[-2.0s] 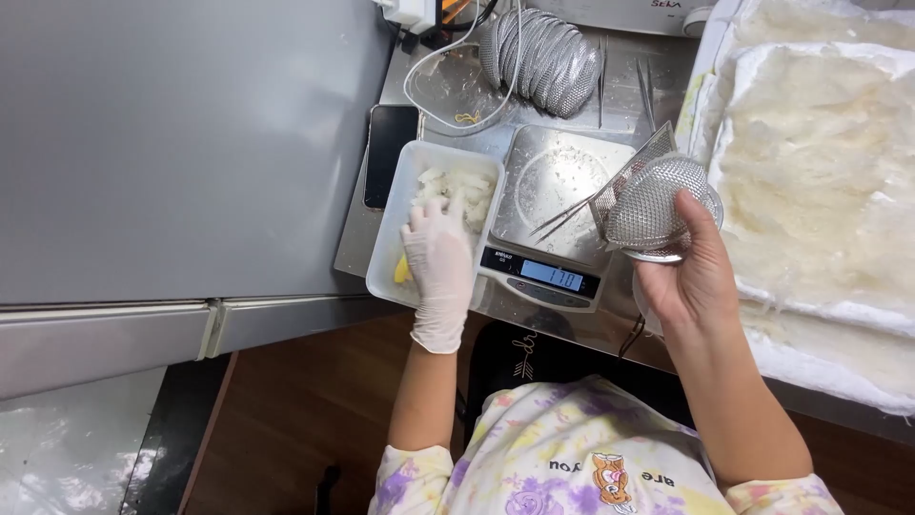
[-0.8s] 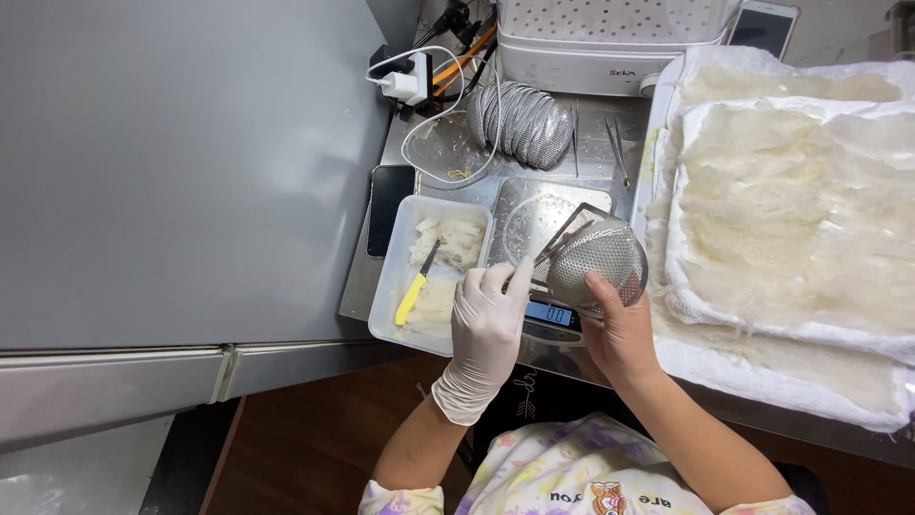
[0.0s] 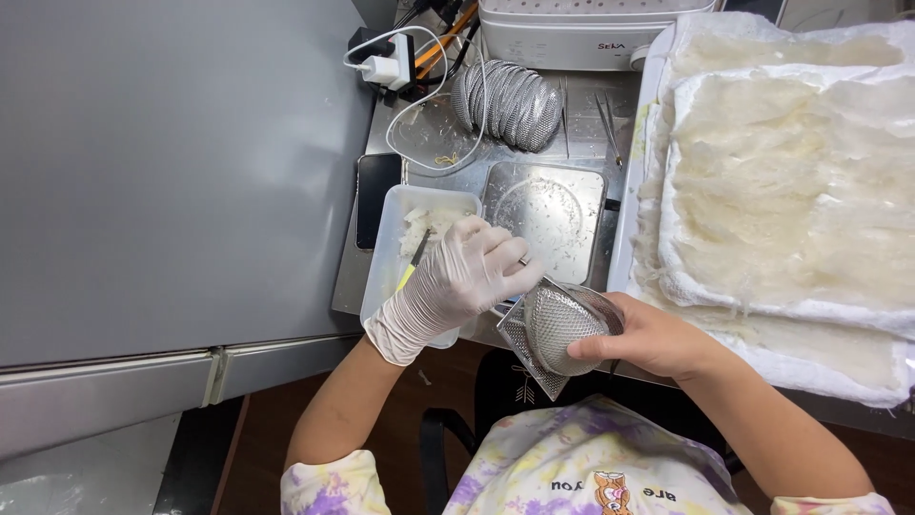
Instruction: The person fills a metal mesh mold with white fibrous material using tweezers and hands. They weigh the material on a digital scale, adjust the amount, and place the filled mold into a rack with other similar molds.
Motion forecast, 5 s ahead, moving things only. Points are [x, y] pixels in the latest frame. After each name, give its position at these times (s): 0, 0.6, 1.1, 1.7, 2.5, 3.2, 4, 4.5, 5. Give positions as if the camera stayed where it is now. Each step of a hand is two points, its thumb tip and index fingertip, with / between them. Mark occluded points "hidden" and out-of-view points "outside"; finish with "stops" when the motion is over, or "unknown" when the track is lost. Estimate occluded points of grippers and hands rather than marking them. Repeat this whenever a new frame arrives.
metal tweezers: [523, 262] [534, 214] stops
leaf-shaped metal mesh cover: [560, 329] [613, 254] [598, 249] [528, 237] [535, 252] stops
mesh mold filled with white fiber: [558, 333] [612, 254] [597, 246] [652, 231] [744, 246] [785, 250] [804, 247] [795, 243] [881, 254]
left hand: [530, 255]/[536, 260] [515, 235]/[511, 231] [607, 287]/[589, 217] [546, 266]/[516, 215] [708, 333]/[720, 288] [741, 324]/[766, 295] [783, 334]/[807, 295] [769, 339]/[785, 298] [814, 255]/[826, 219]
right hand: [566, 349]/[562, 330] [608, 249]/[609, 237] [631, 221]/[598, 216] [713, 211]/[669, 200] [746, 248]/[751, 225] [879, 229]/[814, 212] [834, 247]/[825, 225] [887, 229]/[833, 208] outside/[900, 201]

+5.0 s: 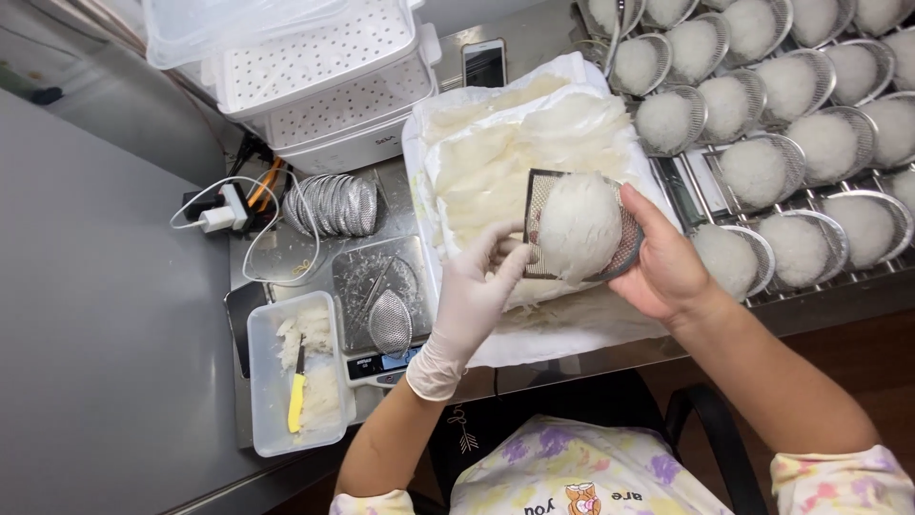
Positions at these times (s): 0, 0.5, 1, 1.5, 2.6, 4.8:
mesh mold filled with white fiber: [579, 226] [739, 138] [700, 177] [688, 185] [685, 189] hidden
mesh mold filled with white fiber: [668, 122] [668, 122] [668, 122] [668, 122] [668, 122] [654, 192]
left hand: [526, 248]/[526, 219] [650, 124]/[665, 117] [508, 241]/[524, 222] [477, 270]/[495, 256] [448, 280]/[470, 263] [405, 329]/[376, 304]
right hand: [621, 178]/[572, 186] [803, 130]/[762, 120] [733, 168]/[714, 159] [720, 175]/[709, 163] [704, 119]/[698, 111] [718, 167]/[672, 155]

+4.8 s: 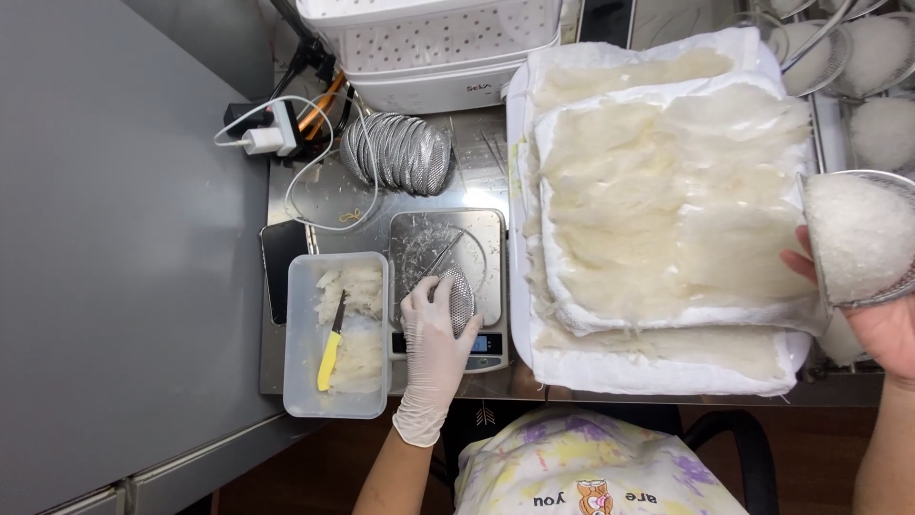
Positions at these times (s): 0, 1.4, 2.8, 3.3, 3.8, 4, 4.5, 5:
leaf-shaped metal mesh cover: [455, 302] [649, 173] stops
mesh mold filled with white fiber: [862, 237] [911, 226] [904, 252] [908, 247] outside outside outside [908, 259]
left hand: [479, 313]/[452, 279] [619, 318]/[649, 304] [636, 332]/[638, 335] [634, 336]/[639, 333] [733, 265]/[748, 261] [716, 227]/[743, 227] [581, 296]/[569, 269] [590, 301]/[588, 281]
right hand: outside/[868, 186] outside/[911, 169] outside/[914, 198] outside/[913, 192] outside outside outside outside

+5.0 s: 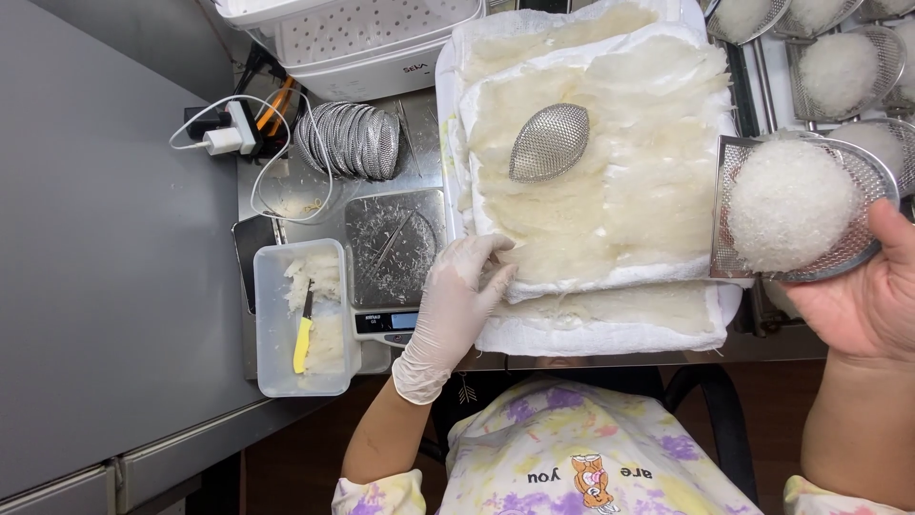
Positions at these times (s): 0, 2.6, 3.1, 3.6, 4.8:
metal tweezers: [390, 243] [413, 223] [418, 245] [475, 280] [496, 299]
mesh mold filled with white fiber: [795, 205] hidden hidden [764, 210] [817, 216]
left hand: [511, 271]/[509, 252] [411, 234]/[404, 224] [402, 246]/[402, 267] [480, 303]/[488, 300] [444, 196]/[453, 175]

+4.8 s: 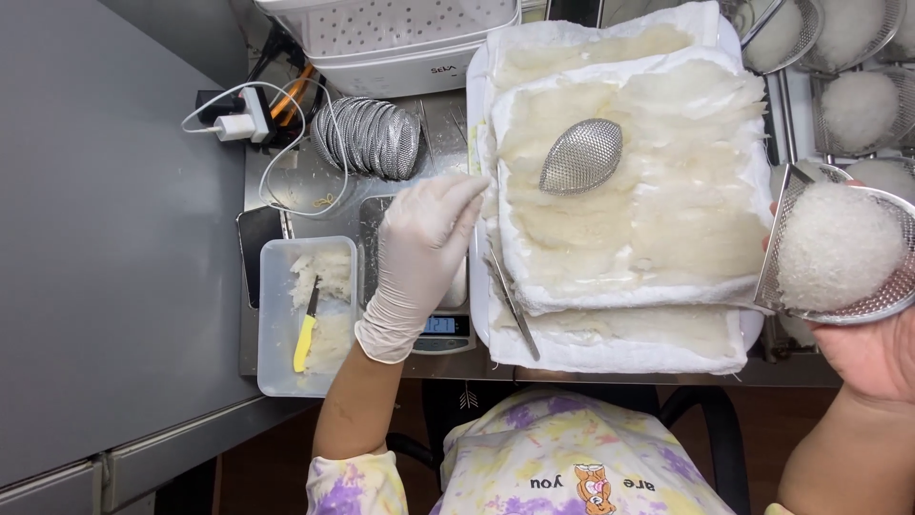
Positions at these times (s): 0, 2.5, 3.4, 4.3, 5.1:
mesh mold filled with white fiber: [839, 248] [671, 274] [649, 278] [694, 279] [599, 280]
left hand: [474, 202]/[485, 183] [401, 261]/[416, 240] [366, 275]/[373, 251] [361, 269]/[375, 255] [450, 239]/[454, 211]
right hand: [910, 237]/[857, 184] [703, 245]/[684, 212] [670, 256]/[645, 227] [731, 266]/[710, 221] [643, 276]/[601, 229]

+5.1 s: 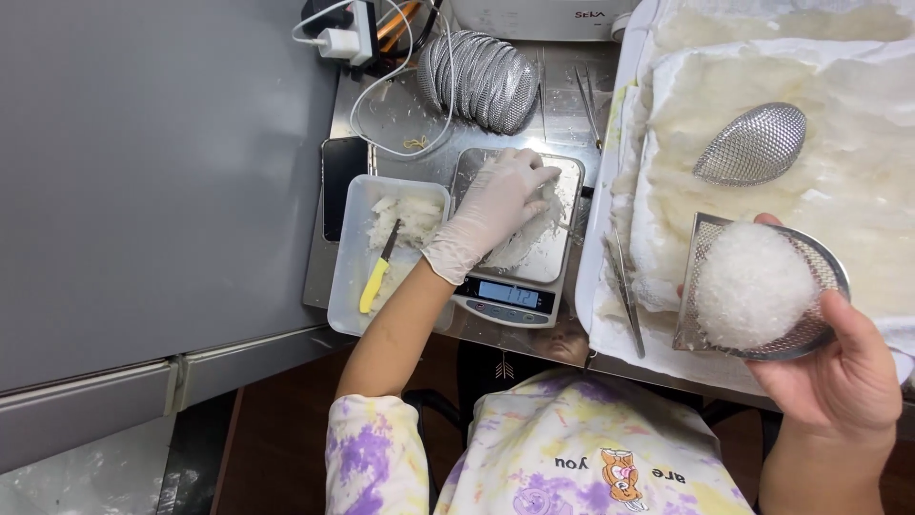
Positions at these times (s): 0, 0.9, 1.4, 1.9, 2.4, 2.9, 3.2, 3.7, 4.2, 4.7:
mesh mold filled with white fiber: [756, 286] [723, 294] [711, 291] [703, 286] [655, 253] [592, 229] [558, 239] [533, 274] [521, 283] [526, 282]
strip of white fibrous material: [526, 233] [527, 229] [525, 228] [526, 230] [506, 240] [457, 326] [483, 359] [493, 312] [505, 298] [509, 297]
left hand: [542, 207]/[553, 177] [547, 194]/[563, 176] [539, 197]/[552, 186] [549, 204]/[563, 191] [521, 215]/[537, 199] [485, 288]/[507, 255] [511, 321]/[531, 281] [526, 262]/[543, 213] [525, 251]/[540, 198] [507, 242]/[526, 235]
right hand: [831, 294]/[768, 229] [784, 296]/[733, 236] [766, 291]/[719, 237] [759, 283]/[713, 230] [716, 235]/[676, 201] [647, 206]/[599, 179] [606, 219]/[557, 202] [578, 248]/[527, 229] [564, 254]/[521, 236] [549, 270]/[523, 254]

